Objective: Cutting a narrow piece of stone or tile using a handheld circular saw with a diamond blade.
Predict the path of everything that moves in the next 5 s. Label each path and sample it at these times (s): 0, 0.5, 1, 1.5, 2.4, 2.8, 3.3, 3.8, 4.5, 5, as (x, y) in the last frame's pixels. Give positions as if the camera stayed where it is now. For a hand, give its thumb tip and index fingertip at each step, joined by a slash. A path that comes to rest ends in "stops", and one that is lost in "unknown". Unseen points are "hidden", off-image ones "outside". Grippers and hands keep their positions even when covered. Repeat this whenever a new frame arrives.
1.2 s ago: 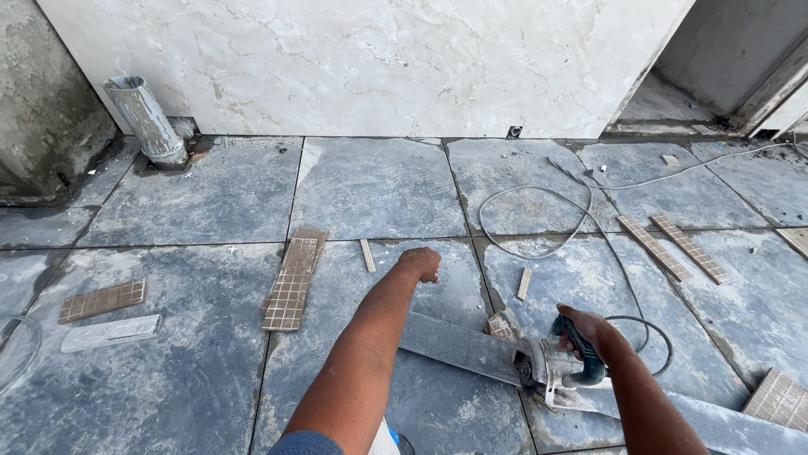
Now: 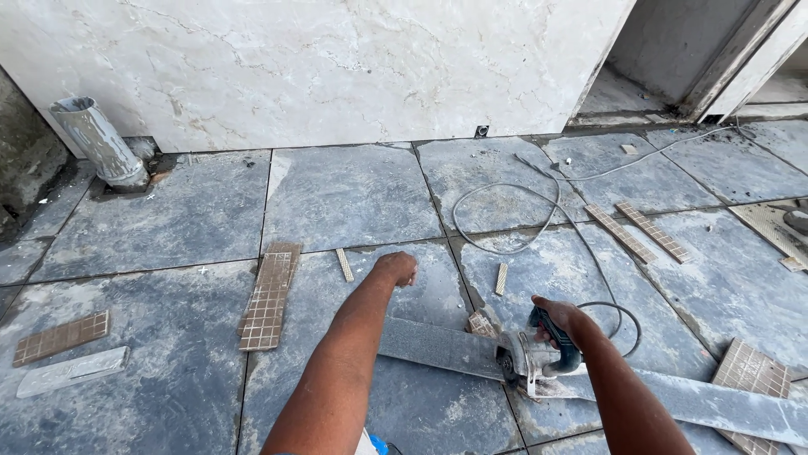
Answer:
handheld circular saw with teal handle: (537, 355) (536, 355) (535, 356) (533, 357) (534, 359) (533, 361) (524, 364) (521, 366) (552, 412) outside
left hand: (405, 279)/(409, 283) (401, 285)/(407, 283) (412, 293)/(405, 280) (415, 283)/(408, 271) (411, 290)/(406, 279) (405, 296)/(399, 281) (399, 298)/(389, 286) (389, 302)/(379, 290) (379, 280)/(365, 269) (377, 277)/(361, 268)
right hand: (535, 297)/(540, 328) (533, 300)/(540, 330) (533, 300)/(537, 329) (533, 300)/(538, 330) (533, 300)/(537, 330) (528, 302)/(532, 332) (520, 305)/(523, 335) (516, 303)/(517, 338) (533, 346)/(542, 380) (584, 422)/(612, 454)

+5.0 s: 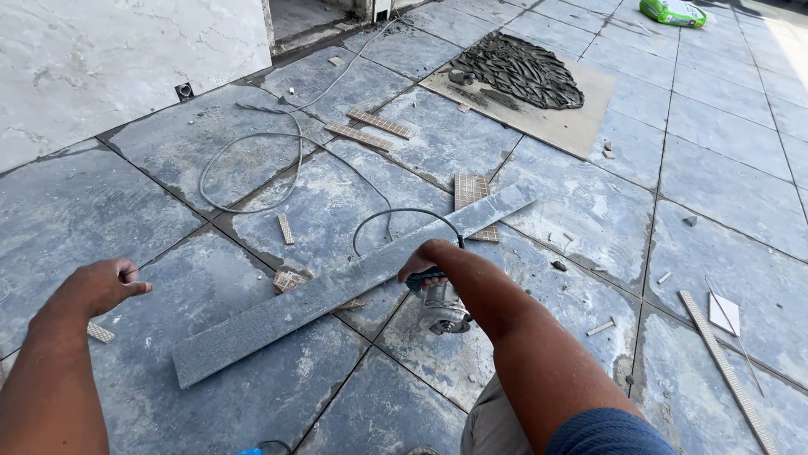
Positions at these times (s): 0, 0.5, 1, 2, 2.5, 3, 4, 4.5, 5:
handheld circular saw with teal handle: (441, 301) (437, 312) stops
left hand: (151, 289)/(121, 292) (179, 293)/(156, 295) (146, 311)/(118, 314) (144, 307)/(121, 306) (150, 303)/(128, 304) (146, 302)/(123, 302) (144, 289)/(121, 293) (145, 296)/(122, 299) (141, 305)/(115, 308)
right hand: (399, 282)/(423, 288) (393, 296)/(419, 301) (386, 299)/(414, 306) (385, 301)/(410, 300) (386, 301)/(413, 302) (386, 302)/(415, 301) (384, 300)/(413, 301) (386, 300)/(415, 301) (389, 305)/(418, 303)

